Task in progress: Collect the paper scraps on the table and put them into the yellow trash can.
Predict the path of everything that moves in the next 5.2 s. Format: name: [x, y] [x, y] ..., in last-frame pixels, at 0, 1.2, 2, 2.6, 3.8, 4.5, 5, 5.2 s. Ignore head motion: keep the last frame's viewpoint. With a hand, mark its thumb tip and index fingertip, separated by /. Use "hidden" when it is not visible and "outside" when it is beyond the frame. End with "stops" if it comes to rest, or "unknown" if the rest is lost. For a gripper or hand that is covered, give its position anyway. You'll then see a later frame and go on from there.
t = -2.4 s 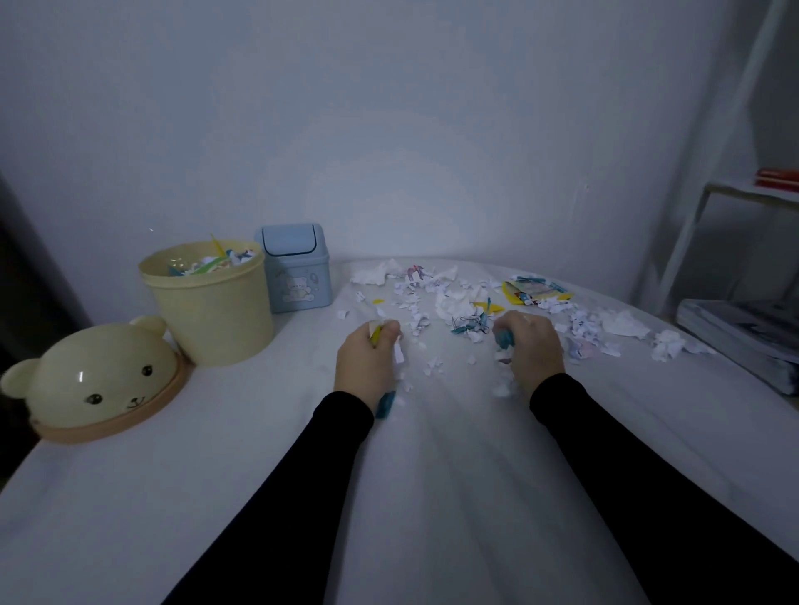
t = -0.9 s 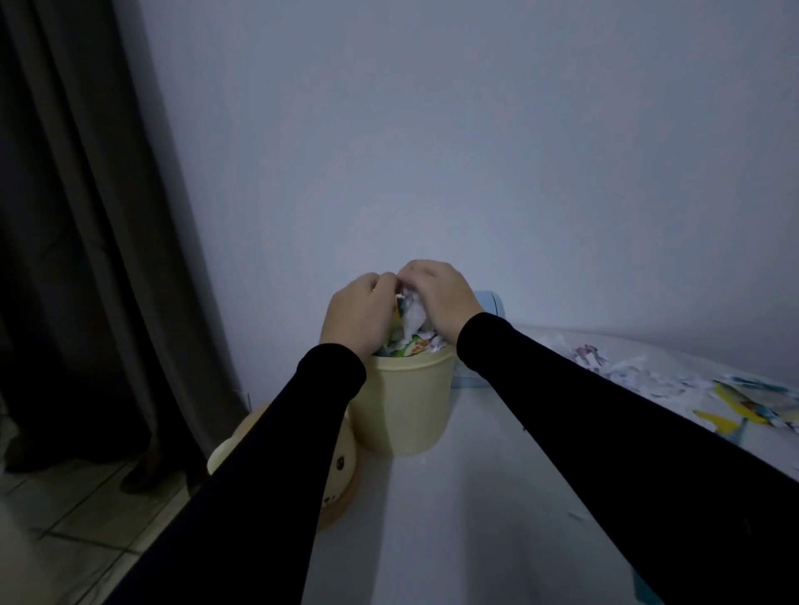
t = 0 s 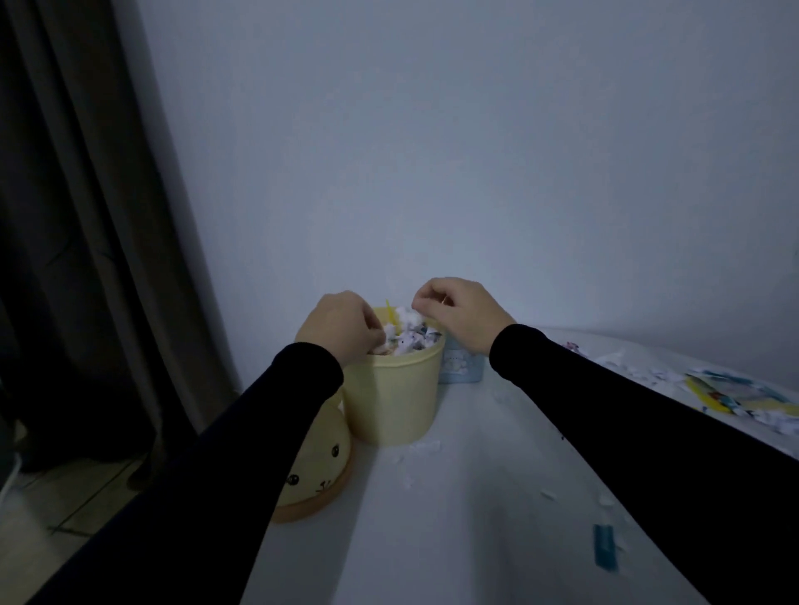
left hand: [380, 331]/[379, 333] [375, 320]/[380, 327] [421, 478]/[400, 475] [551, 535]/[557, 516] [514, 506]/[451, 475] [658, 541]/[610, 532] [724, 541]/[726, 516] [711, 514]/[709, 498]
right hand: [415, 303]/[413, 310] [393, 351]/[403, 339] [437, 452]/[419, 438] [621, 545]/[615, 536] [659, 524]/[645, 486] [704, 541]/[698, 511] [778, 561]/[784, 534] [795, 534]/[784, 515]

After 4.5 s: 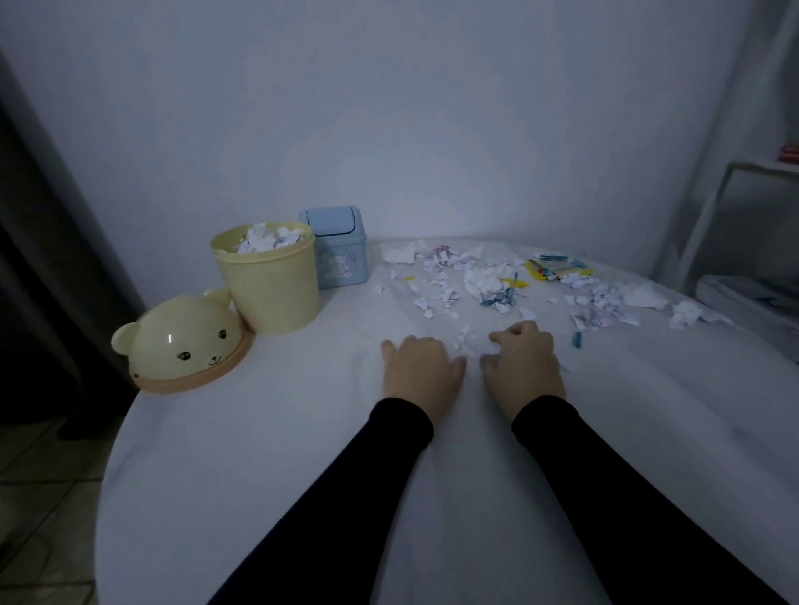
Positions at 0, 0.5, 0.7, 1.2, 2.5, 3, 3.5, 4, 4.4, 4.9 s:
handful of white paper scraps: hidden hidden hidden hidden [484, 324] [502, 312] [497, 316] [491, 321] [523, 317] [525, 319]
handful of paper and clear wrapper scraps: [603, 304] [603, 304] [603, 304] [603, 304] [603, 304] [603, 304] [612, 303] [614, 301] [607, 301] [582, 301]
left hand: [459, 353]/[437, 359] [505, 349]/[515, 337] [503, 336]/[507, 329] [486, 316]/[458, 306] [503, 345]/[458, 320] [505, 323]/[506, 319] [554, 312]/[520, 290] [581, 316]/[567, 301] [548, 314]/[519, 315] [521, 320]/[489, 301]
right hand: [489, 349]/[493, 335] [536, 355]/[547, 342] [552, 339]/[552, 332] [543, 323]/[538, 297] [556, 335]/[550, 329] [532, 326]/[530, 315] [610, 302]/[622, 286] [642, 303]/[651, 297] [623, 306]/[641, 301] [578, 293]/[603, 274]

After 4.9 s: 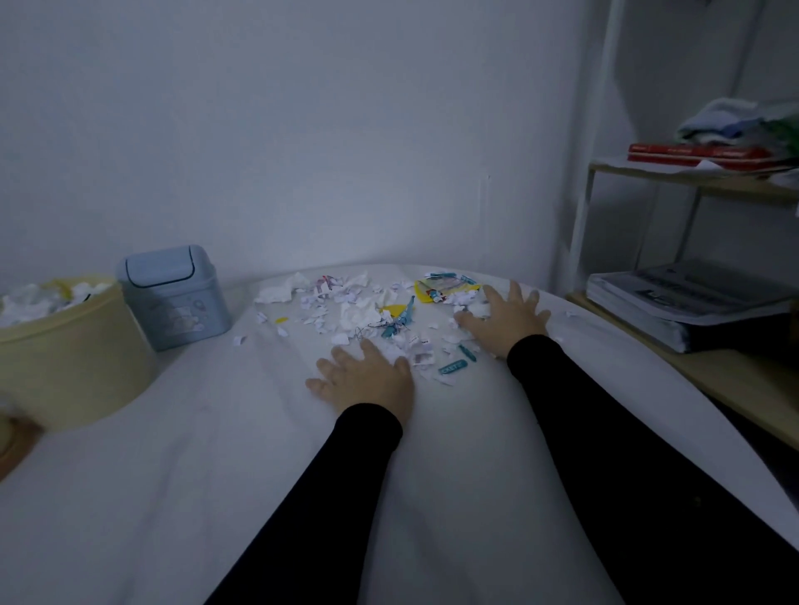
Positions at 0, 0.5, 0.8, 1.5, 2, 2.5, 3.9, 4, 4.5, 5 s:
handful of white paper scraps: [402, 353] [412, 340] [390, 347] [358, 359] [299, 401] [71, 347] outside outside stops
handful of paper and clear wrapper scraps: [474, 318] [449, 335] [444, 350] [439, 355] [424, 337] [264, 302] [42, 300] stops
left hand: [394, 357]/[362, 337] [432, 350]/[427, 346] [389, 355]/[389, 341] [357, 360]/[375, 340] [319, 392]/[333, 366] [166, 334]/[158, 307] [1, 285]/[27, 281] outside/[19, 277] outside/[16, 286] [30, 354]/[64, 338]
right hand: [457, 315]/[484, 290] [448, 349]/[438, 320] [422, 362]/[436, 331] [436, 336]/[444, 359] [415, 323]/[418, 362] [275, 255]/[270, 292] [43, 266]/[39, 260] [62, 283]/[55, 280] [70, 285]/[53, 285] [152, 355]/[154, 350]

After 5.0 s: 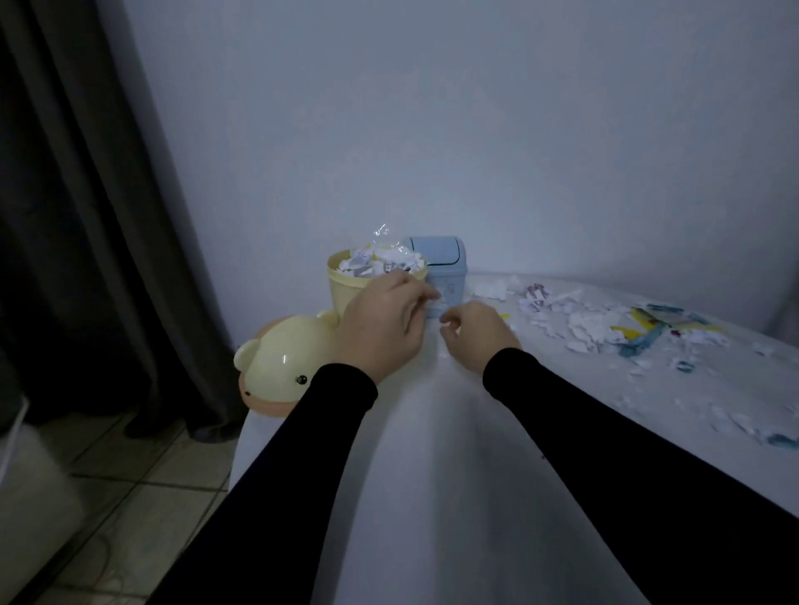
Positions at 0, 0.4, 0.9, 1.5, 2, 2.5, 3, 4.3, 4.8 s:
small bunch of white paper scraps: hidden hidden hidden hidden [701, 399] [726, 388] hidden [675, 403] [675, 408]
small bunch of teal and white scraps: [777, 437] [777, 437] [777, 437] [777, 437] [777, 437] [777, 437] [777, 437] [737, 400] [754, 416]
left hand: [420, 303]/[435, 296] [416, 410]/[419, 402] [521, 414]/[514, 421] [650, 425]/[636, 389] [726, 414]/[685, 389] [726, 382]/[719, 371] [691, 385]/[676, 382] [661, 395]/[662, 390] [675, 404]/[677, 394]
right hand: [447, 322]/[440, 318] [449, 353]/[448, 355] [604, 412]/[596, 414] [724, 425]/[725, 418] [779, 397]/[759, 381] outside [756, 388]/[743, 396] [701, 393]/[696, 377] [700, 408]/[699, 406]

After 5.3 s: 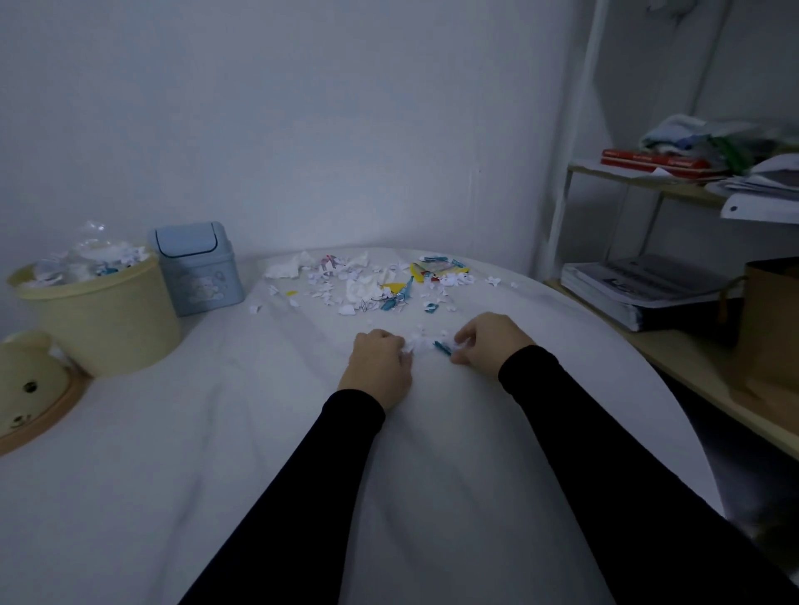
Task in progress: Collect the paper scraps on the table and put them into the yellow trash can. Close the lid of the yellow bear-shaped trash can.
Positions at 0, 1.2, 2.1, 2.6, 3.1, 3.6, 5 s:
yellow bear-head lid: [30, 389] [30, 389] [30, 389] [30, 389] [30, 389] [30, 389] outside
yellow trash can body: [102, 319] [102, 319] [102, 319] [102, 319] [102, 319] [102, 319] [75, 316]
small bunch of white paper scraps: [409, 346] [353, 344] [64, 238] [75, 268] [70, 267] [77, 273] hidden
small bunch of teal and white scraps: [446, 347] [430, 315] [94, 237] [106, 266] [100, 265] [104, 269] hidden
left hand: [403, 349]/[400, 348] [346, 341]/[355, 339] [52, 234]/[63, 229] [57, 258]/[80, 256] [57, 259]/[67, 255] [49, 257]/[67, 251] [67, 396]/outside
right hand: [451, 358]/[457, 340] [429, 324]/[421, 320] [98, 238]/[99, 232] [107, 273]/[99, 256] [102, 256]/[92, 248] [95, 232]/[82, 221] [39, 329]/[137, 247]

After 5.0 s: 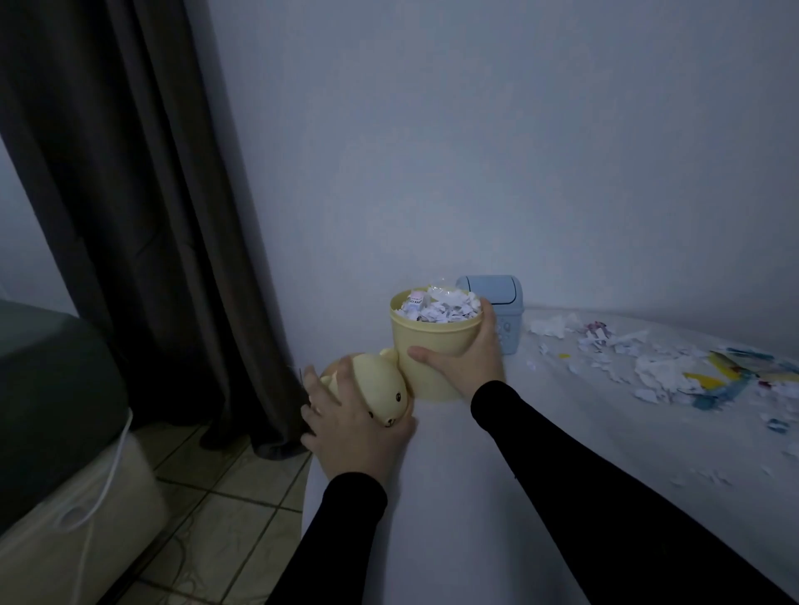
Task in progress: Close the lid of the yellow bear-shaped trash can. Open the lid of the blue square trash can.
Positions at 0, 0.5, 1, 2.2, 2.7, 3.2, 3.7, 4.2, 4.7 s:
yellow bear-head lid: [370, 389] [355, 365] [371, 299] [455, 287] [434, 286] [445, 289] stops
yellow trash can body: [434, 349] [435, 349] [450, 346] [459, 356] [437, 356] [442, 343] stops
blue square trash can: [499, 312] [499, 312] [499, 312] [499, 312] [499, 312] [499, 312] [499, 312] [507, 315] [565, 328]
left hand: [421, 416]/[346, 363] [410, 373]/[327, 342] [426, 313]/[327, 287] [497, 320]/[437, 249] [475, 319]/[419, 252] [481, 304]/[427, 225] [519, 290]/[515, 260] [533, 307]/[498, 277] [597, 322]/[558, 253]
right hand: [409, 353]/[475, 297] [408, 353]/[476, 297] [410, 357]/[487, 304] [415, 361]/[488, 302] [398, 360]/[456, 309] [446, 373]/[502, 317] [501, 327]/[533, 296] [494, 331]/[522, 301] [546, 349]/[570, 317]

